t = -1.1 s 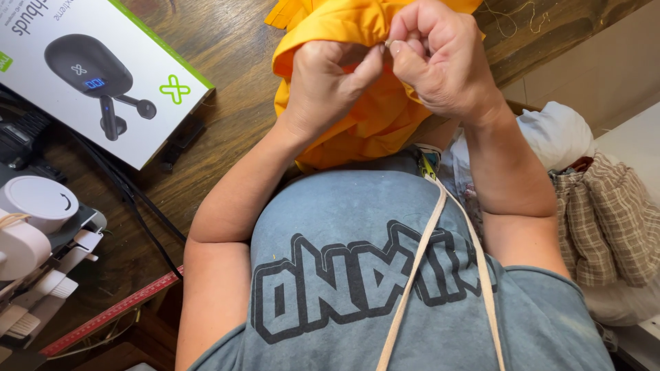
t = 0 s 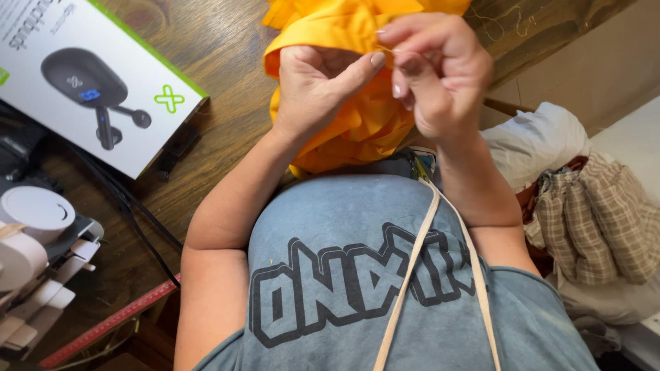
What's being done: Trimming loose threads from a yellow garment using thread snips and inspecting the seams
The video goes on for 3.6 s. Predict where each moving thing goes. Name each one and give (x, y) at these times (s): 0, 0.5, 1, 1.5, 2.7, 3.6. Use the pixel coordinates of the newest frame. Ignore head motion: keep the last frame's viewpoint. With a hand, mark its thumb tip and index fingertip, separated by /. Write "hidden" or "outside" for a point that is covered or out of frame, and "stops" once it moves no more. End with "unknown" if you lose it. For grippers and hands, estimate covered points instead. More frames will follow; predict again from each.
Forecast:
yellow garment: (359, 82) (364, 55) (394, 34) (361, 39) (366, 39) (353, 39)
left hand: (380, 58)/(379, 52) (341, 30)/(318, 2) outside/(350, 9) outside (354, 34)/(357, 38) (394, 87)/(375, 96)
right hand: (402, 52)/(402, 56) (395, 14)/(391, 31) outside/(498, 11) (477, 37)/(467, 44) (432, 98)/(435, 103) (404, 79)/(408, 83)

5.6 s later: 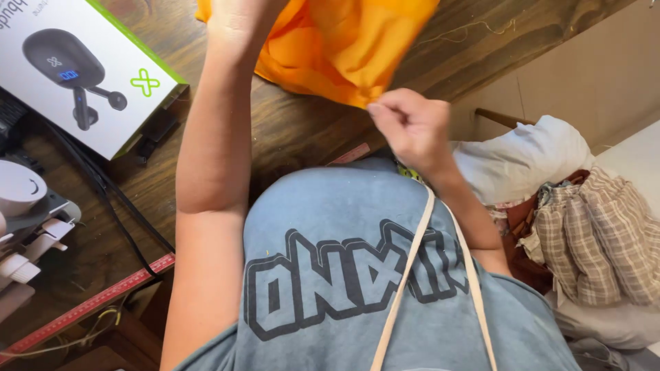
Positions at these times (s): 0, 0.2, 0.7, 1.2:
left hand: outside (322, 2)/outside (334, 57)/(313, 8) (329, 69)/(315, 29)
right hand: (375, 109)/(379, 120) (357, 104)/(365, 117) (371, 97)/(375, 96) (346, 57)/(350, 61)

